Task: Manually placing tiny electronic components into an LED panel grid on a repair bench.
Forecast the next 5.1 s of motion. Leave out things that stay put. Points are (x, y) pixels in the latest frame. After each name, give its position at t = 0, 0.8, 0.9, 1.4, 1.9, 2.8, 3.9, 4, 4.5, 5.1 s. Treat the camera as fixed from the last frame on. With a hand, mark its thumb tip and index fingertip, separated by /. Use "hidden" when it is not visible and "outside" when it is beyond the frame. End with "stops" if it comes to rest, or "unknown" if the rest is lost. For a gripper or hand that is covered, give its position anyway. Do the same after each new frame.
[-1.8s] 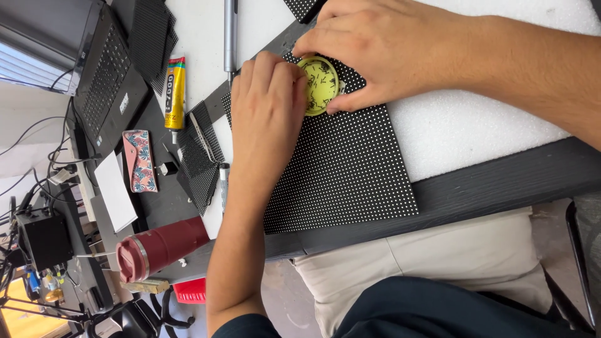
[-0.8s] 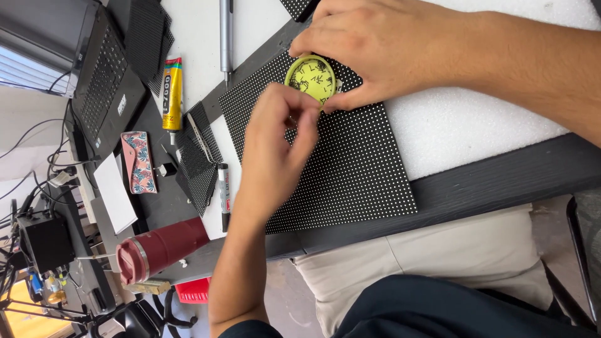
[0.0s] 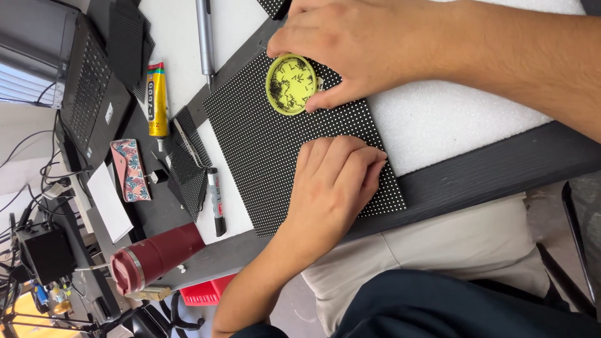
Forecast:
left hand: (380, 156)/(375, 157) (383, 155)/(376, 157) (383, 154)/(375, 157) (340, 141)/(342, 132) (293, 89)/(292, 77) (297, 83)/(287, 87) (284, 78)/(275, 85) (284, 72)/(272, 84) (265, 93)/(260, 101) (241, 89)/(244, 98)

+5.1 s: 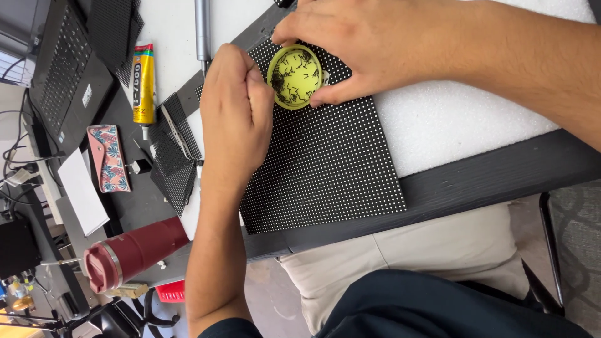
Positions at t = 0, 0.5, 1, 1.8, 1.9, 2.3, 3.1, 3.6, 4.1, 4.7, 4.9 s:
left hand: (249, 75)/(252, 84) (288, 97)/(284, 104) (366, 129)/(362, 135) (380, 124)/(387, 128) (383, 126)/(387, 129) (384, 124)/(386, 128) (391, 148)/(379, 159) (265, 76)/(267, 77) (260, 77)/(262, 71) (257, 72)/(257, 68) (255, 67)/(257, 70)
right hand: (313, 104)/(283, 41) (310, 102)/(280, 43) (314, 94)/(282, 44) (312, 103)/(293, 51) (313, 103)/(294, 52) (311, 102)/(293, 51) (315, 104)/(289, 52) (314, 105)/(285, 45) (313, 102)/(278, 34) stops

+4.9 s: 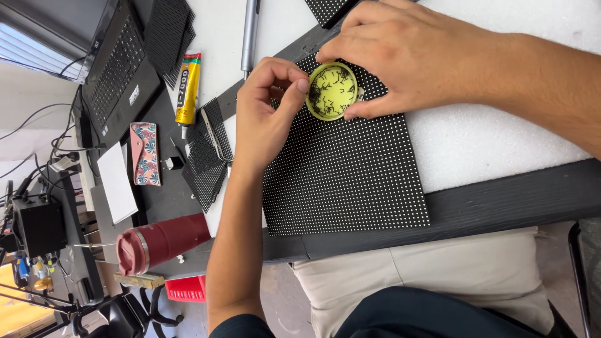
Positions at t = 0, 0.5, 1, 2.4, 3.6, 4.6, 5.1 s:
yellow-green round dish of tiny black screws: (331, 91) (331, 93) (333, 93) (336, 88) (323, 88) (334, 86) (343, 86)
left hand: (304, 81)/(305, 84) (338, 91)/(338, 85) (338, 83)/(328, 90) (314, 99)/(320, 86) (366, 177)/(370, 164) (377, 177)/(380, 162) (421, 171)/(404, 154)
right hand: (350, 116)/(327, 57) (351, 117)/(324, 56) (349, 118)/(334, 57) (350, 110)/(330, 56) (341, 112)/(315, 61) (350, 113)/(328, 63) (352, 115)/(339, 63)

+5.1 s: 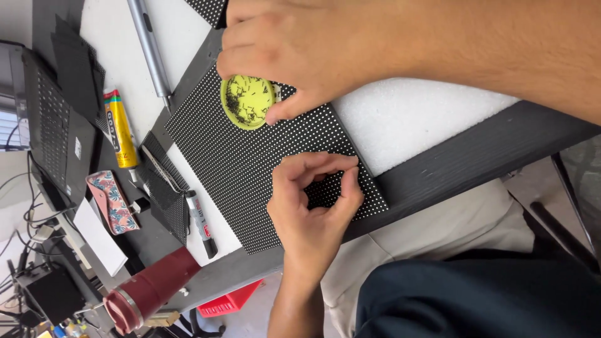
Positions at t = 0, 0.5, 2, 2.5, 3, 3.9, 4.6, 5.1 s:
left hand: (352, 171)/(323, 162) (358, 170)/(330, 157) (275, 154)/(269, 153) (244, 107)/(244, 97) (246, 98)/(239, 106) (239, 108)/(238, 103) (268, 162)/(267, 162) (330, 178)/(328, 176)
right hand: (271, 124)/(231, 75) (277, 125)/(244, 75) (278, 125)/(241, 77) (264, 127)/(222, 73) (270, 127)/(226, 75) (275, 127)/(228, 73) (277, 126)/(227, 76) (275, 123)/(230, 78)

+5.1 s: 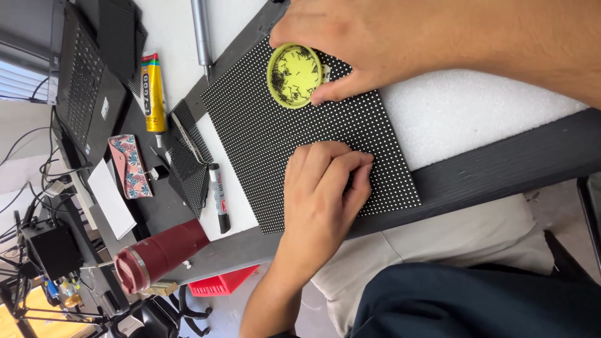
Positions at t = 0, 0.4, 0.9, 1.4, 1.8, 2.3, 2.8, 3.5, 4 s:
yellow-green round dish of tiny black screws: (295, 76) (298, 75) (298, 76) (295, 76) (284, 77) (248, 83) (249, 99) (238, 107) (246, 108)
left hand: (366, 160)/(365, 157) (368, 159)/(367, 156) (368, 161)/(371, 159) (360, 178)/(364, 159) (264, 128)/(239, 97) (263, 110)/(227, 60) (273, 126)/(218, 88) (256, 130)/(205, 96) (266, 132)/(215, 98)
right hand: (314, 101)/(279, 49) (318, 102)/(280, 48) (319, 103)/(281, 49) (315, 102)/(281, 48) (309, 99)/(269, 41) (278, 101)/(239, 52) (279, 116)/(252, 78) (257, 103)/(251, 86) (260, 103)/(251, 92)

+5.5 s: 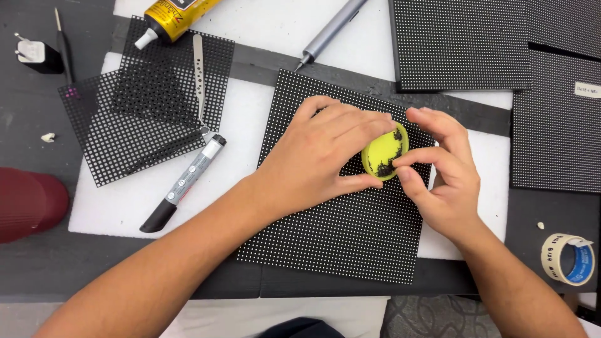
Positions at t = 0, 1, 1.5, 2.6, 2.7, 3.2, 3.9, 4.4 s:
yellow-green round dish of tiny black screws: (385, 150) (375, 157) (363, 135) (346, 145) (344, 145) (348, 145) stops
left hand: (380, 187)/(391, 127) (373, 193)/(384, 135) (366, 174)/(368, 110) (355, 171)/(341, 130) (356, 173)/(337, 130) (358, 175)/(339, 131) (357, 173)/(347, 127) (354, 177)/(354, 125)
right hand: (404, 165)/(398, 165) (395, 167)/(390, 164) (394, 208)/(395, 196) (327, 232)/(325, 224) (326, 232)/(326, 223) (323, 234)/(324, 226) (320, 230)/(320, 226) (387, 164)/(388, 163)

